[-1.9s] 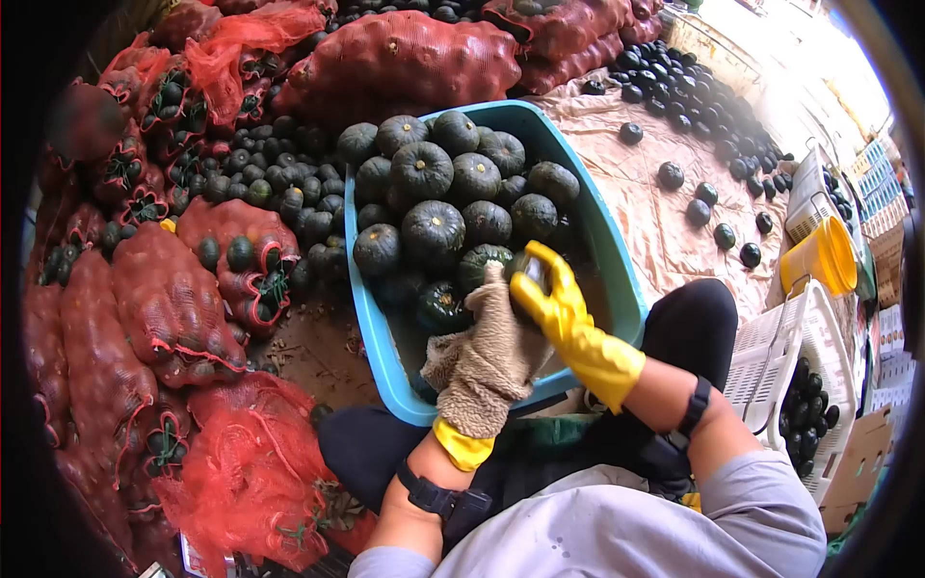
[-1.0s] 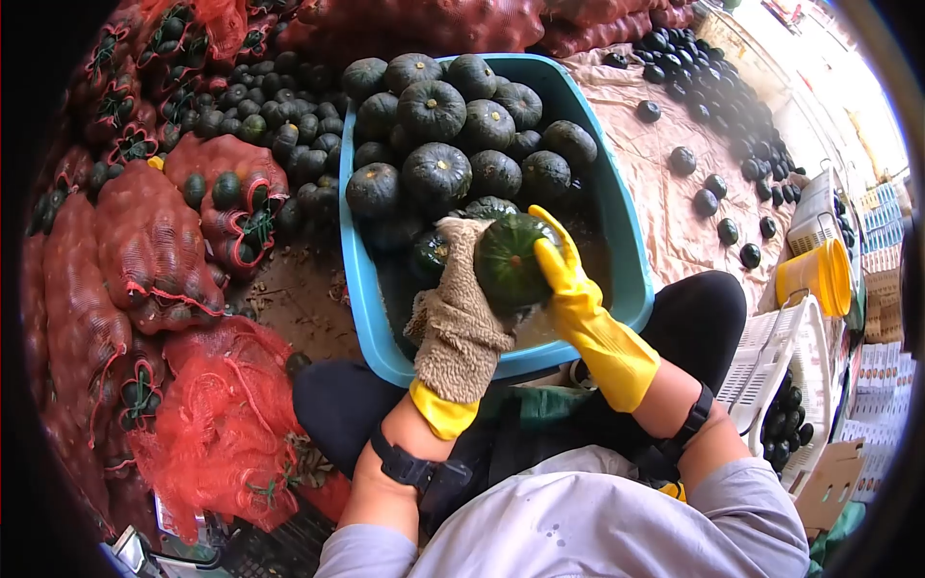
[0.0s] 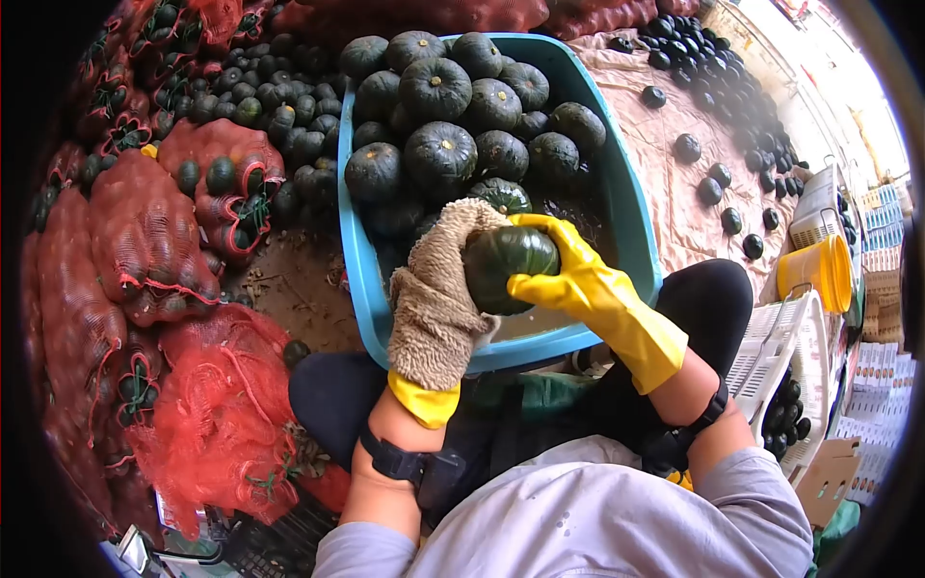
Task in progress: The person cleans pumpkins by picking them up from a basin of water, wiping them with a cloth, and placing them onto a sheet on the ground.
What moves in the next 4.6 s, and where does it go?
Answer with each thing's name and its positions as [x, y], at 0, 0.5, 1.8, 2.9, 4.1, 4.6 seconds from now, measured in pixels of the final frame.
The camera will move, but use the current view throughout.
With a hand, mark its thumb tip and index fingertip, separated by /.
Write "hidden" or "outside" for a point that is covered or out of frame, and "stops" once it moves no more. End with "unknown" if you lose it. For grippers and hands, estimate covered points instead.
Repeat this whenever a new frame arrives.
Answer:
beige wiping cloth: [438, 301] [445, 307] [453, 304] [456, 299] [454, 299] [443, 292]
dark green pumpkin: [510, 267] [506, 244] hidden hidden hidden hidden
dark green pumpkin: hidden hidden hidden [525, 256] [506, 247] [506, 262]
left hand: [521, 282]/[502, 226] [506, 262]/[490, 214] [502, 274]/[498, 251] [482, 207]/[516, 199] [522, 254]/[502, 218] [522, 255]/[492, 208]
right hand: [511, 284]/[517, 222] [509, 253]/[521, 209] [549, 272]/[546, 241] [522, 256]/[515, 213] [506, 261]/[513, 216] [505, 284]/[508, 219]

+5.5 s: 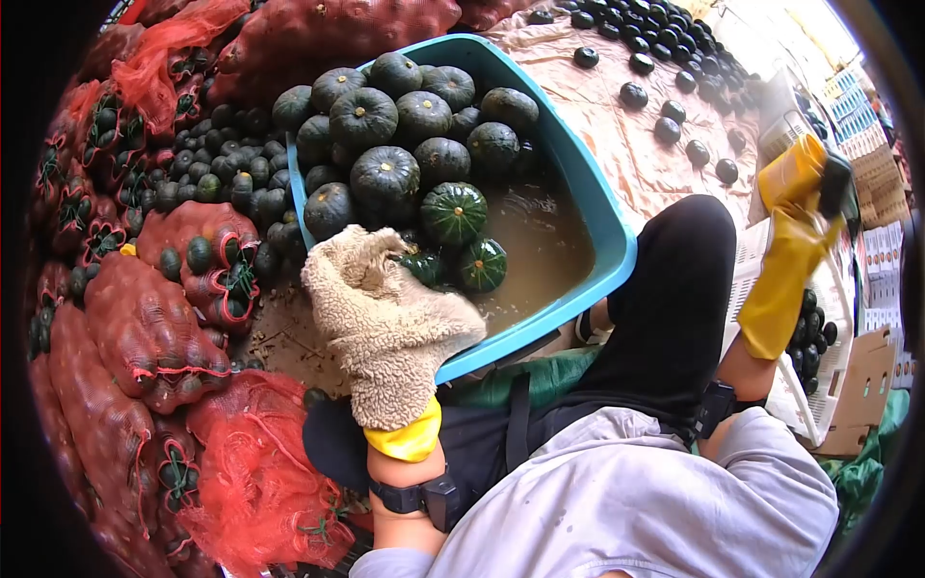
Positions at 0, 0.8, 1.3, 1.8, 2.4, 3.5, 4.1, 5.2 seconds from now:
beige wiping cloth: [382, 318] [424, 287] [450, 300] [443, 316] [422, 300] [424, 300] [428, 298] [449, 311]
striped green pumpkin: [454, 212] [473, 261] [487, 243] [480, 244] [475, 256] [501, 256] [622, 125] hidden
left hand: [448, 283]/[379, 239] [492, 230]/[484, 209] [520, 245]/[500, 208] [507, 261]/[495, 242] [484, 260]/[459, 232] [467, 241]/[457, 231] [408, 234]/[435, 226] [513, 245]/[499, 216]
right hand: [826, 189]/[802, 152] [459, 275]/[459, 207] [477, 244]/[482, 199] [489, 216]/[482, 185] [474, 276]/[464, 209] [529, 204]/[476, 231] [649, 118]/[600, 113] [471, 251]/[481, 208]

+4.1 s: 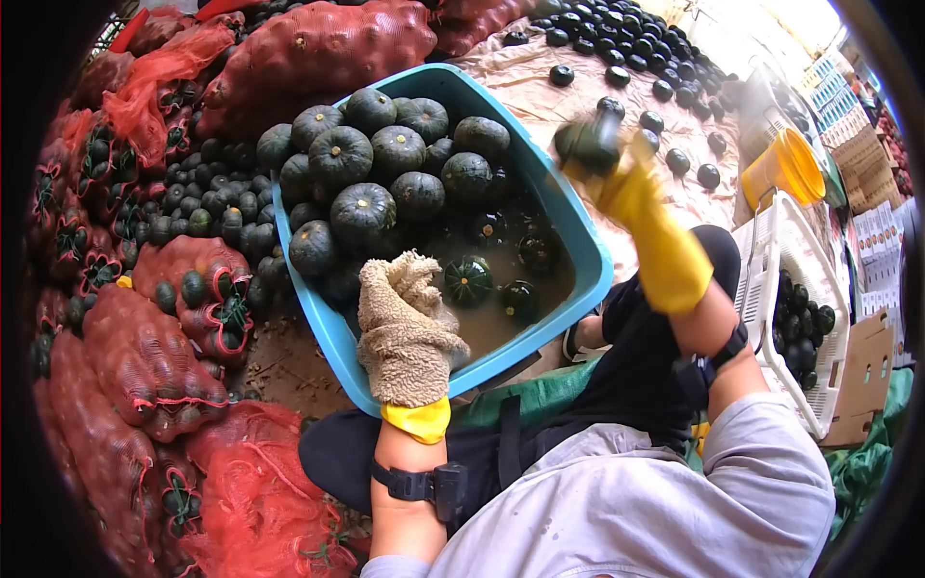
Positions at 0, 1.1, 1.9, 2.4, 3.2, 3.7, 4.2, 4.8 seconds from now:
beige wiping cloth: [406, 329] [424, 341] [417, 337] [396, 327] [409, 334] [408, 324] [410, 323] [434, 325]
dark green pumpkin: hidden [456, 277] [445, 267] [443, 289] [477, 297] [652, 212] [779, 146] hidden
left hand: [384, 269]/[409, 260] [481, 276]/[468, 248] [469, 287]/[435, 256] [442, 289]/[407, 248] [444, 304]/[426, 274] [414, 261]/[410, 258] [400, 250]/[411, 259] [436, 266]/[435, 253]
right hand: [613, 137]/[565, 136] [445, 282]/[454, 239] [451, 262]/[450, 221] [443, 319]/[427, 248] [487, 242]/[445, 278] [456, 299]/[437, 261] [747, 119]/[733, 105] [501, 276]/[505, 263]

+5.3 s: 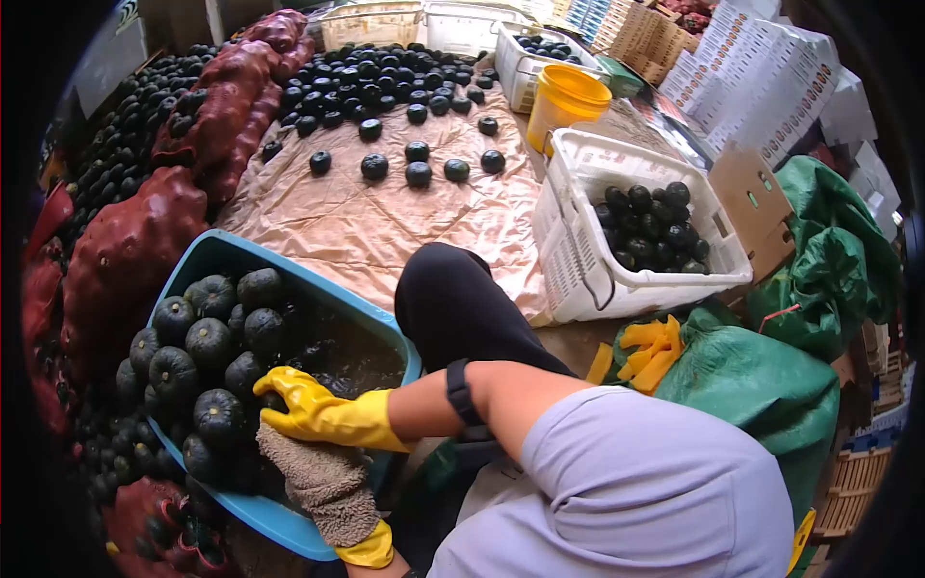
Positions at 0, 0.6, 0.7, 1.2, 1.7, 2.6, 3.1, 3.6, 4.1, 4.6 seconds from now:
beige wiping cloth: [324, 481] [316, 495] [309, 500] [310, 493] [288, 489] [288, 489] [304, 481] [300, 483] [314, 478] [291, 485]
dark green pumpkin: [276, 403] [283, 431] [286, 445] [280, 439] [283, 440] [325, 302] hidden hidden hidden hidden
dark green pumpkin: hidden hidden hidden hidden hidden [315, 406] [315, 406] [297, 445] [293, 420] [279, 430]
left hand: [293, 413]/[284, 396] [295, 435]/[281, 408] [315, 437]/[283, 417] [304, 428]/[266, 414] [291, 433]/[250, 425] [240, 457]/[252, 449] [250, 444]/[259, 428] [256, 425]/[270, 401] [276, 411]/[280, 387] [302, 429]/[263, 408]
right hand: [269, 418]/[264, 392] [270, 436]/[262, 424] [275, 446]/[261, 436] [275, 441]/[273, 410] [292, 455]/[257, 413] [347, 256]/[302, 288] [334, 414]/[305, 385] [293, 456]/[260, 421] [284, 426]/[270, 391] [278, 408]/[264, 400]

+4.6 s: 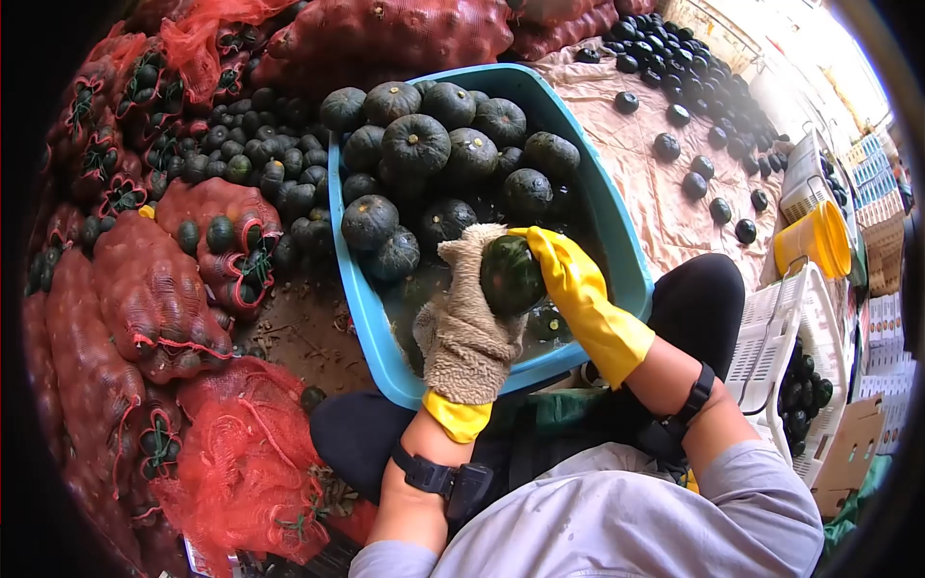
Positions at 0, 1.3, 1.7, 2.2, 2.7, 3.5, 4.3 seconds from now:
beige wiping cloth: [468, 325] [456, 328] [459, 330] [446, 322] [455, 323] [462, 330] [449, 329]
dark green pumpkin: hidden hidden hidden [520, 247] [499, 295] [500, 278] [491, 286]
left hand: [539, 292]/[517, 244] [510, 296]/[480, 253] [512, 278]/[490, 250] [445, 243]/[445, 246] [472, 257]/[475, 245] [463, 251]/[490, 235] [531, 304]/[480, 241]
right hand: [525, 256]/[511, 238] [501, 310]/[502, 245] [514, 290]/[527, 254] [528, 256]/[527, 219] [501, 300]/[496, 242] [492, 271]/[492, 231] [492, 306]/[487, 240]

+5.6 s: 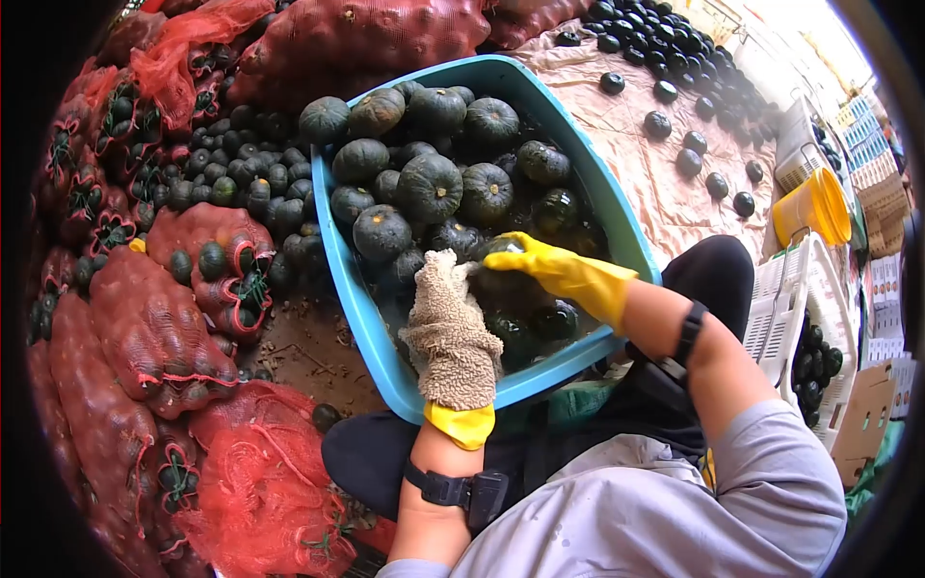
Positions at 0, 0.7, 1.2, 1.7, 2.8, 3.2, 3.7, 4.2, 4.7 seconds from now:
beige wiping cloth: [451, 332] [478, 343] [451, 344] [457, 350] [445, 344] [439, 348] [456, 349] [455, 340] [449, 337]
dark green pumpkin: [502, 266] [522, 258] [506, 322] [493, 285] [498, 308] [498, 306] [507, 305] [843, 230] hidden
left hand: [439, 258]/[457, 254] [474, 262]/[492, 236] [522, 297]/[504, 255] [517, 300]/[482, 263] [506, 309]/[476, 258] [501, 305]/[468, 260] [505, 320]/[485, 267] [502, 302]/[488, 263] [482, 297]/[470, 282]
right hand: [492, 265]/[491, 245] [495, 290]/[503, 246] [491, 315]/[478, 279] [505, 259]/[497, 229] [497, 324]/[482, 262] [496, 320]/[487, 255] [517, 267]/[497, 270] [817, 220]/[797, 191] [539, 332]/[527, 314]

